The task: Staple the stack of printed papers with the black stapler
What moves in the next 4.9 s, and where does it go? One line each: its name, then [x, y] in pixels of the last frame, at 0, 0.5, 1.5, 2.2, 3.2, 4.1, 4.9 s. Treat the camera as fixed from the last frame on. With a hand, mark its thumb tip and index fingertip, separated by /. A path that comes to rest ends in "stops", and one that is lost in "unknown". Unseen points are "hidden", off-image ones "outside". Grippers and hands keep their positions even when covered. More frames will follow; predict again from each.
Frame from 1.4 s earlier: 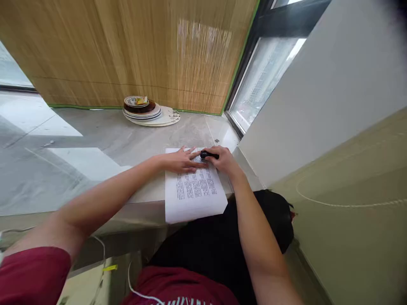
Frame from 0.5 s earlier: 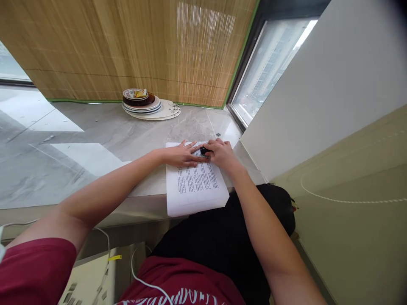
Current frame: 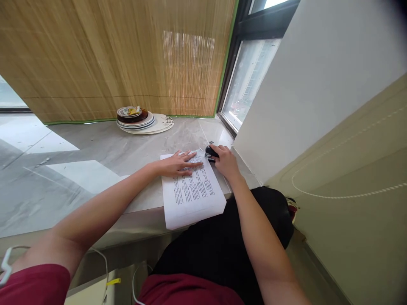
black stapler: [211, 153] [212, 150] [191, 160] [192, 159] [211, 161] stops
stack of printed papers: [191, 189] [193, 184] [193, 184] [193, 184] [193, 184] [159, 184] [193, 178]
left hand: [191, 174]/[201, 164] [171, 134]/[174, 142] [175, 161]/[179, 149] [158, 153]/[154, 146] [159, 143]/[162, 145] [139, 138]/[143, 136] [164, 145]/[168, 143]
right hand: [215, 157]/[208, 147] [213, 151]/[213, 139] [192, 164]/[191, 153] [193, 164]/[191, 153] [215, 146]/[211, 146] [157, 151]/[158, 146] [198, 147]/[195, 139]

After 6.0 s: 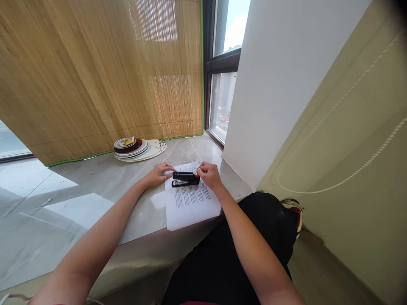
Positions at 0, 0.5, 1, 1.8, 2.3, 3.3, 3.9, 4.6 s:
black stapler: [186, 179] [185, 179] [185, 177] [184, 171] [187, 176] [180, 189] stops
small strip of staples: hidden hidden hidden hidden hidden [173, 173] [154, 165] [157, 157]
left hand: [172, 174]/[176, 173] [168, 172]/[176, 173] [165, 162]/[168, 161] [171, 172]/[176, 169] [170, 168]/[173, 165] [178, 178]/[178, 166] [154, 164]/[156, 164] [160, 161]/[162, 158]
right hand: [198, 170]/[200, 178] [197, 171]/[200, 178] [188, 180]/[185, 173] [191, 174]/[183, 174] [186, 181]/[187, 172] [180, 184]/[171, 176] [202, 159]/[197, 156] [195, 168]/[191, 168]

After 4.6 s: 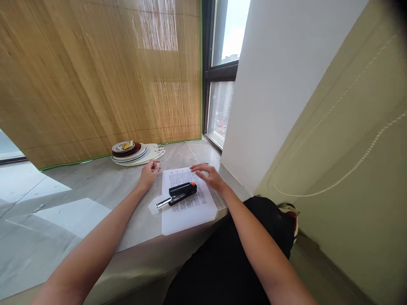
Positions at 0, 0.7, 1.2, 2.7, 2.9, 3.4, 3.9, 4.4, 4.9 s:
black stapler: [182, 192] [190, 178] [189, 179] [188, 180] [188, 181] [193, 177] [189, 184] [215, 166] [210, 174]
small strip of staples: [156, 162] [166, 173] [163, 170] hidden hidden hidden hidden hidden hidden
left hand: [159, 165]/[161, 162] [173, 171]/[175, 173] [170, 166]/[171, 168] [180, 182]/[178, 184] [181, 183]/[178, 184] [179, 183]/[178, 183] [183, 185]/[180, 180] [183, 187]/[188, 179] [186, 195]/[194, 184]
right hand: [195, 173]/[191, 173] [194, 181]/[190, 174] [193, 181]/[188, 174] [192, 182]/[187, 176] [192, 182]/[187, 176] [195, 179]/[191, 172] [190, 186]/[186, 179] [213, 169]/[213, 160] [208, 179]/[205, 169]

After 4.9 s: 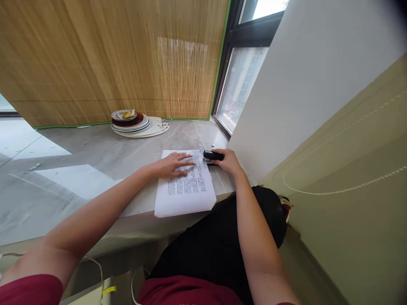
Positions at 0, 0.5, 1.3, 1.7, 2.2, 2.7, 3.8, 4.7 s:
black stapler: [214, 157] [202, 158] [200, 158] [200, 158] [199, 158] [199, 159] [211, 153] [208, 155]
right hand: [211, 161]/[209, 152] [202, 158]/[194, 152] [202, 158]/[194, 153] [202, 158]/[194, 153] [202, 158]/[193, 154] [200, 160]/[191, 158] [212, 156]/[213, 144] [210, 157]/[210, 145]

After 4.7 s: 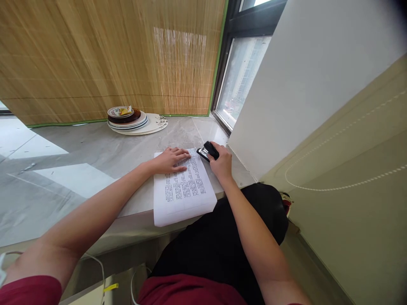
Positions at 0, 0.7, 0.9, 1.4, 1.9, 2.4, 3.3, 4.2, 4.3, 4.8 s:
black stapler: [208, 152] [208, 151] [206, 151] [180, 162] [209, 161] [209, 161] [209, 161] [182, 159] [182, 159] [186, 159]
stack of printed papers: [182, 186] [183, 186] [184, 187] [193, 182] [213, 175] [196, 179] [178, 183] [189, 179] stops
left hand: [187, 169]/[192, 158] [187, 169]/[190, 160] [184, 159]/[188, 157] [154, 143]/[159, 141] [156, 144]/[161, 142] [156, 144]/[161, 142] [147, 139]/[153, 138] [173, 154]/[177, 154] stops
right hand: [210, 155]/[209, 142] [210, 155]/[209, 142] [210, 155]/[206, 140] [184, 167]/[179, 155] [212, 141]/[210, 145] [189, 151]/[191, 145] [173, 153]/[176, 145] [184, 168]/[182, 157] [189, 164]/[184, 156] [202, 148]/[202, 160]

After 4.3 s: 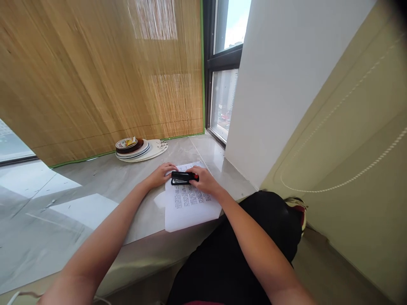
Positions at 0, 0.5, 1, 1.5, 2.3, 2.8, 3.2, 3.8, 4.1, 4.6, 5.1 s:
black stapler: [184, 178] [188, 178] [187, 178] [185, 178] [188, 171] [187, 172] [193, 169] [186, 183] [186, 183] [184, 183] [188, 183]
left hand: [174, 174]/[179, 173] [174, 175]/[177, 174] [169, 172]/[176, 172] [172, 169]/[175, 169] [174, 169]/[178, 165] [175, 170]/[179, 167] [170, 160]/[170, 161] [177, 169]/[176, 170] [179, 175]/[176, 175] [181, 174]/[178, 173] [155, 165]/[158, 163]
right hand: [191, 181]/[185, 175] [200, 165]/[202, 176] [200, 171]/[208, 177] [190, 182]/[189, 176] [193, 175]/[186, 175] [193, 177]/[184, 176] [196, 171]/[193, 166] [186, 183]/[184, 172] [184, 188]/[177, 176] [184, 185]/[178, 174] [203, 157]/[201, 155]

